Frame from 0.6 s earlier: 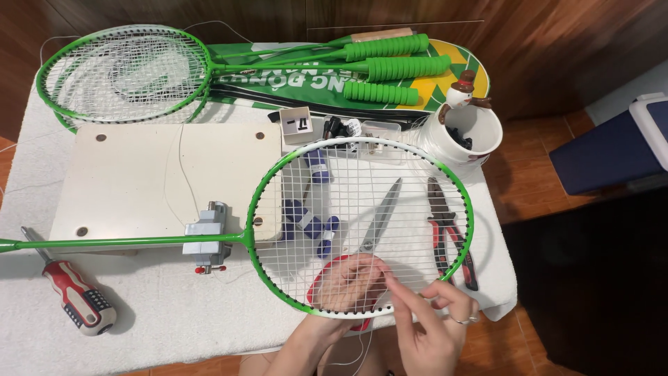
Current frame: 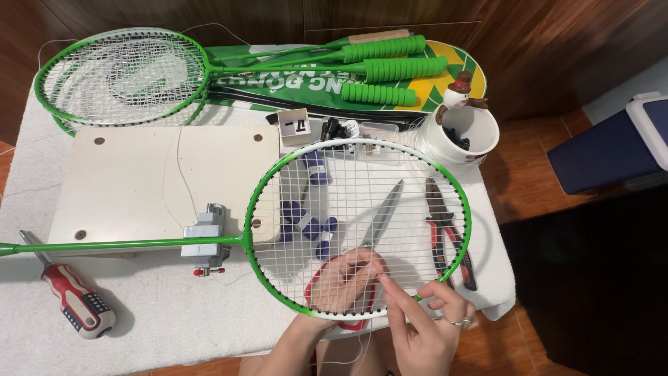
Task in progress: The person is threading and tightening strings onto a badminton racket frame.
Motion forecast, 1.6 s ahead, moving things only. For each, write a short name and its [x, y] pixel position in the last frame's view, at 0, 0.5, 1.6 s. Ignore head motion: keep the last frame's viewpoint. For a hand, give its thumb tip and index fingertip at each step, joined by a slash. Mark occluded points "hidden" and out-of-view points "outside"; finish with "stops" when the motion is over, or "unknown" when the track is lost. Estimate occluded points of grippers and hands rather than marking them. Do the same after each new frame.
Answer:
left hand: [375, 268]/[379, 269] [368, 253]/[375, 260] [333, 237]/[372, 262]
right hand: [386, 298]/[388, 281] [388, 297]/[393, 280] [393, 281]/[392, 269]

